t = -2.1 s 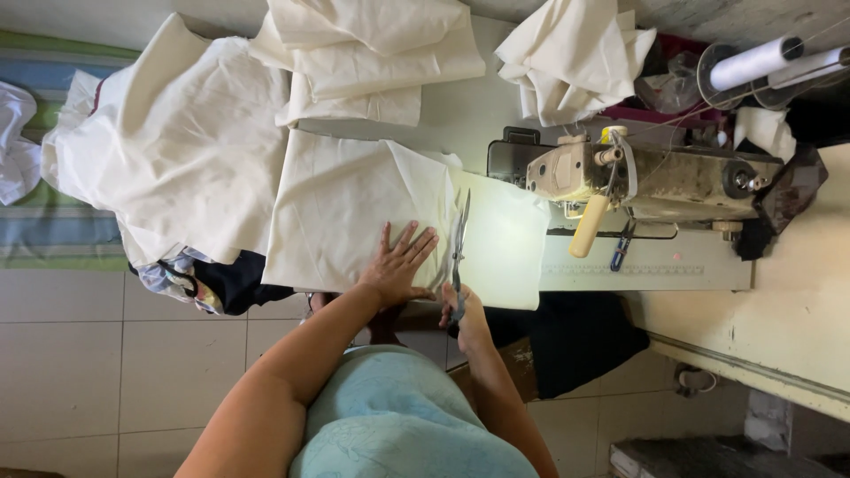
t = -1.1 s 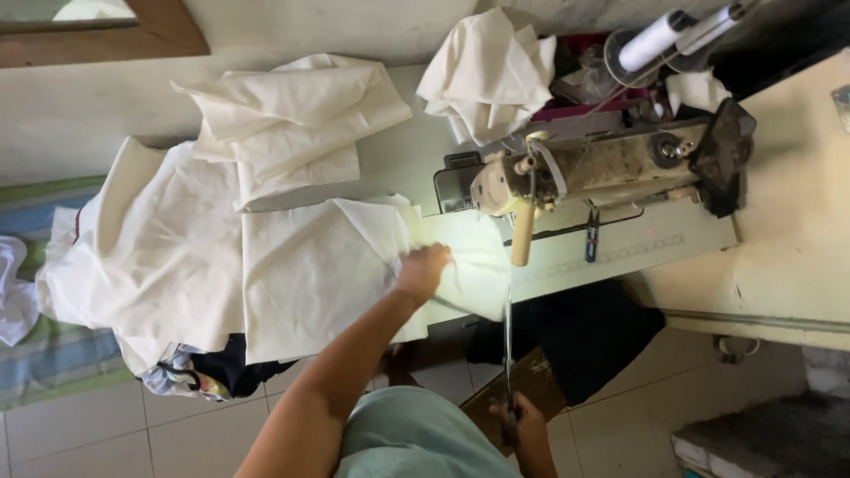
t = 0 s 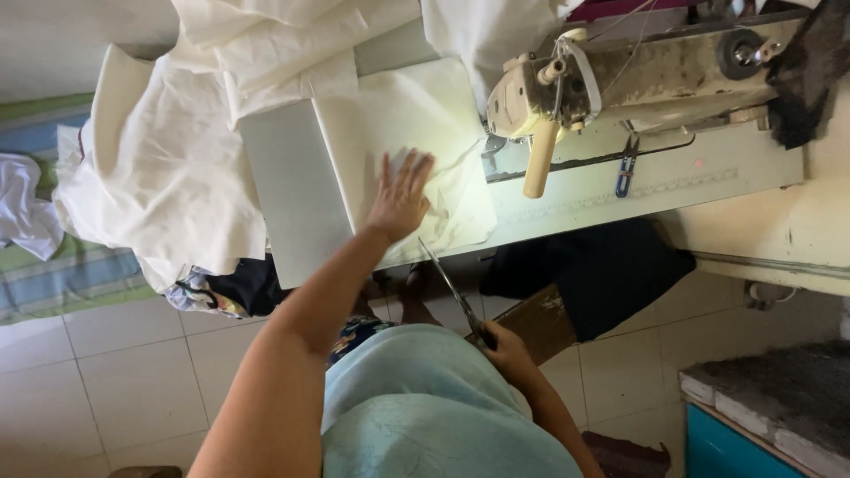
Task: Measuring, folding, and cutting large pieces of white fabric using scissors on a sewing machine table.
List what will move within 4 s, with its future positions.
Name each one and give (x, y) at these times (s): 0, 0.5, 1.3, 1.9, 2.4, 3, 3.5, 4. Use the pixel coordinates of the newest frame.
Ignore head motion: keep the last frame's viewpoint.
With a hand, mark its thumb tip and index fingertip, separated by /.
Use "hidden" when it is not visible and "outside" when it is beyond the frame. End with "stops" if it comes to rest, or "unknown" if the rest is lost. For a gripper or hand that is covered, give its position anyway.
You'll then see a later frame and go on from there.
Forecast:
large metal scissors: (460, 297) (510, 303) (473, 280) (470, 280) (469, 288) (467, 288) (464, 282) (458, 272)
left hand: (432, 205)/(435, 167) (445, 220)/(475, 221) (423, 222)/(414, 191) (445, 235)/(431, 196) (448, 241)/(431, 195) (444, 244)/(431, 203) (442, 251)/(429, 209) (424, 225)/(415, 197)
right hand: (474, 345)/(472, 335) (500, 344)/(502, 349) (471, 324)/(479, 329) (467, 326)/(476, 329) (460, 334)/(473, 336) (453, 329)/(468, 334) (451, 323)/(465, 328) (446, 307)/(462, 318)

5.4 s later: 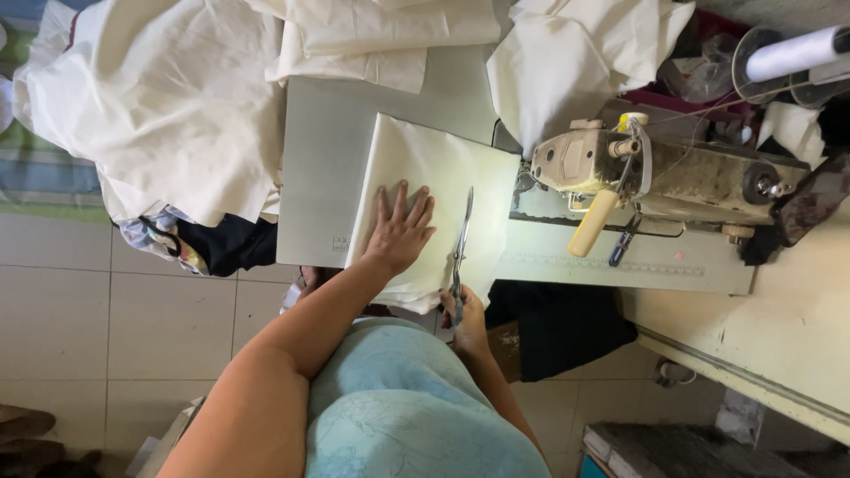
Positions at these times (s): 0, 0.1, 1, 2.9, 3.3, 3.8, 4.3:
large metal scissors: (458, 259) (458, 260) (455, 237) (439, 307) (464, 301) (462, 309) (470, 295)
folded white fabric piece: (428, 212) (429, 213) (409, 210) (421, 185) (423, 185) (425, 186) (419, 193)
left hand: (438, 228)/(434, 201) (446, 209)/(441, 193) (440, 212)/(441, 174) (432, 232)/(435, 223) (430, 231)/(440, 196) (430, 241)/(446, 212) (423, 239)/(438, 215)
right hand: (442, 287)/(447, 302) (441, 289)/(446, 304) (441, 263)/(445, 280) (447, 358)/(447, 339) (495, 336)/(448, 333) (495, 344)/(446, 342) (492, 332)/(459, 331)

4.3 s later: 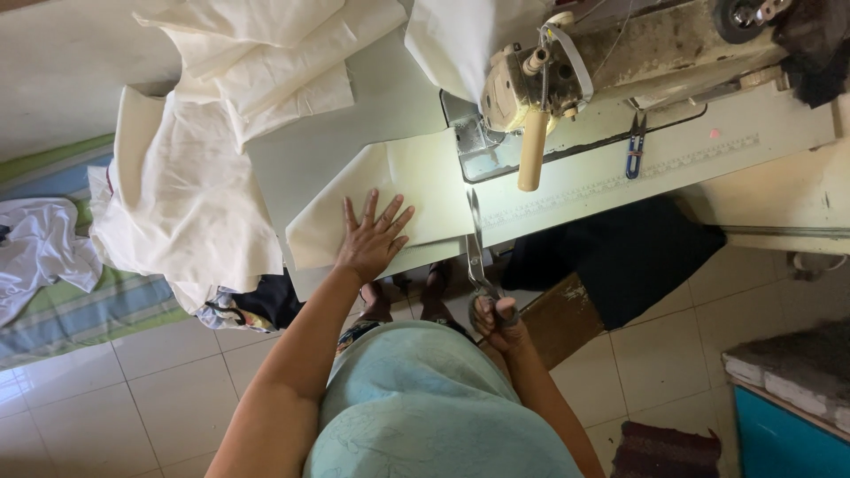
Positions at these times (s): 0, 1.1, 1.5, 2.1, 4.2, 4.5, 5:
large metal scissors: (479, 270) (481, 247) (497, 229) (606, 188) hidden hidden (613, 144)
folded white fabric piece: (385, 197) (387, 230) (396, 232) outside (251, 34) stops
long white fabric piece: (183, 193) (183, 193) (183, 193) (183, 193) (121, 157) (330, 211) (353, 230)
left hand: (407, 237)/(413, 208) (395, 277)/(433, 257) (395, 259)/(414, 243) (235, 35)/outside (146, 134)/(162, 123) (384, 273)/(383, 273) (326, 158)/(317, 124)
right hand: (512, 297)/(483, 308) (510, 267)/(484, 283) (512, 251)/(501, 267) (575, 215)/(590, 221) (419, 203)/(431, 188) (371, 196)/(368, 191) (385, 173)/(381, 169)

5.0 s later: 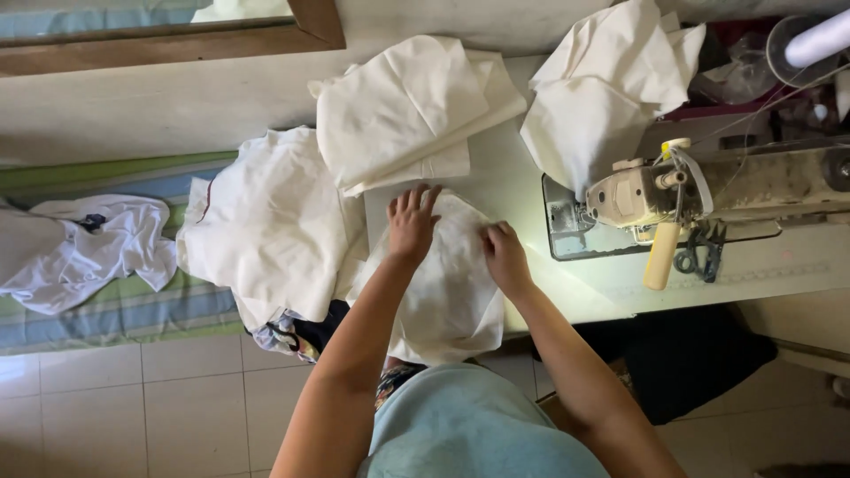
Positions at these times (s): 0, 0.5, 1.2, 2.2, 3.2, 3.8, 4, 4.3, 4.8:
long white fabric piece: (445, 285) (443, 282) (441, 287) (412, 181) (450, 263) (482, 267) stops
left hand: (435, 216)/(438, 188) (444, 195)/(439, 207) (422, 248)/(424, 217) outside/(16, 193) (305, 287)/(304, 275) (378, 206)/(377, 203) (402, 216)/(388, 205) (402, 212)/(384, 198) (391, 215)/(388, 203)
right hand: (485, 240)/(482, 235) (446, 209)/(449, 209) (472, 206)/(469, 201) (778, 297)/(747, 305) (604, 288)/(608, 274) (654, 265)/(650, 272) (634, 256)/(630, 253) (643, 249)/(641, 254) (638, 247)/(640, 254)

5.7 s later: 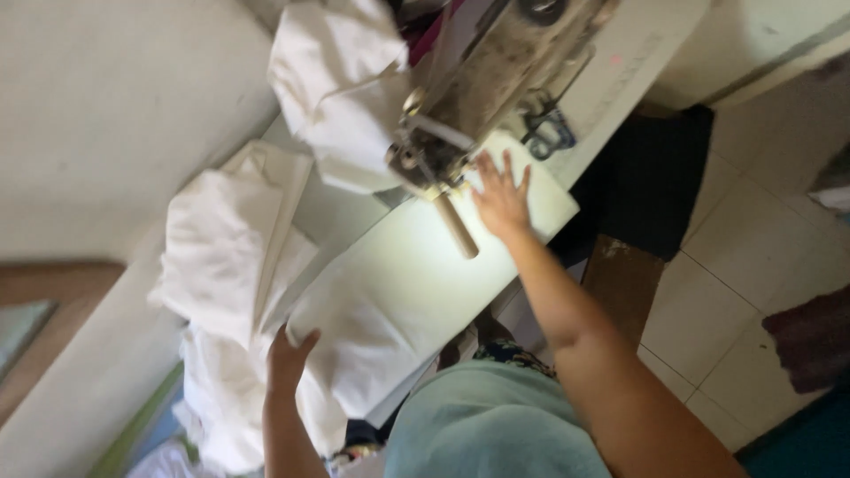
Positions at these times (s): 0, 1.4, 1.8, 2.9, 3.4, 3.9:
long white fabric piece: (405, 285) (405, 278) (441, 250) (417, 267) stops
left hand: (320, 330)/(300, 325) (381, 315)/(373, 287) (350, 340)/(344, 324) (336, 421)/(336, 427) (303, 348)/(282, 341) (294, 356)/(290, 350)
right hand: (471, 186)/(478, 157) (399, 292)/(384, 268) (475, 214)/(465, 187) (424, 269)/(410, 245) (431, 267)/(415, 243) (431, 266)/(414, 242)

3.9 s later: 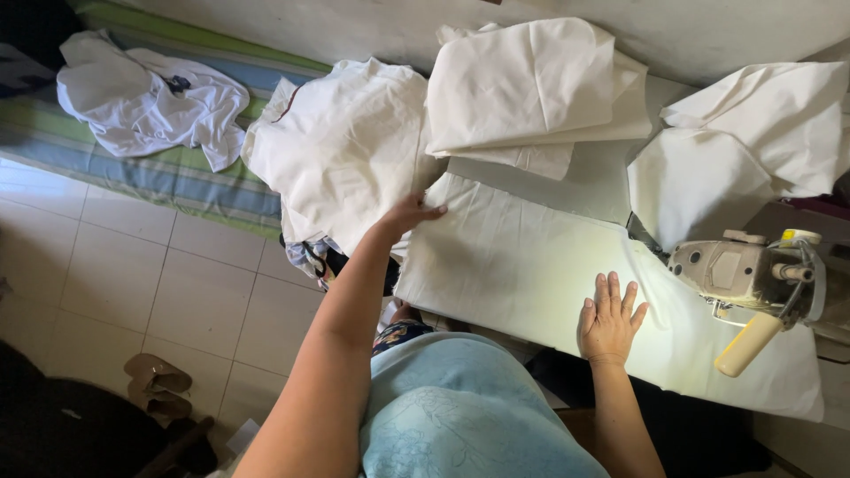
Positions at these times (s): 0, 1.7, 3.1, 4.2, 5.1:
long white fabric piece: (591, 289) (547, 269) (551, 266) (545, 252) (548, 249)
left hand: (440, 204)/(431, 193) (462, 259)/(469, 249) (480, 326)/(496, 308) (469, 299)/(467, 275) (462, 308)/(454, 283)
right hand: (587, 301)/(601, 275) (567, 247)/(523, 239) (556, 318)/(573, 312) (563, 318)/(564, 312) (567, 311)/(570, 304)

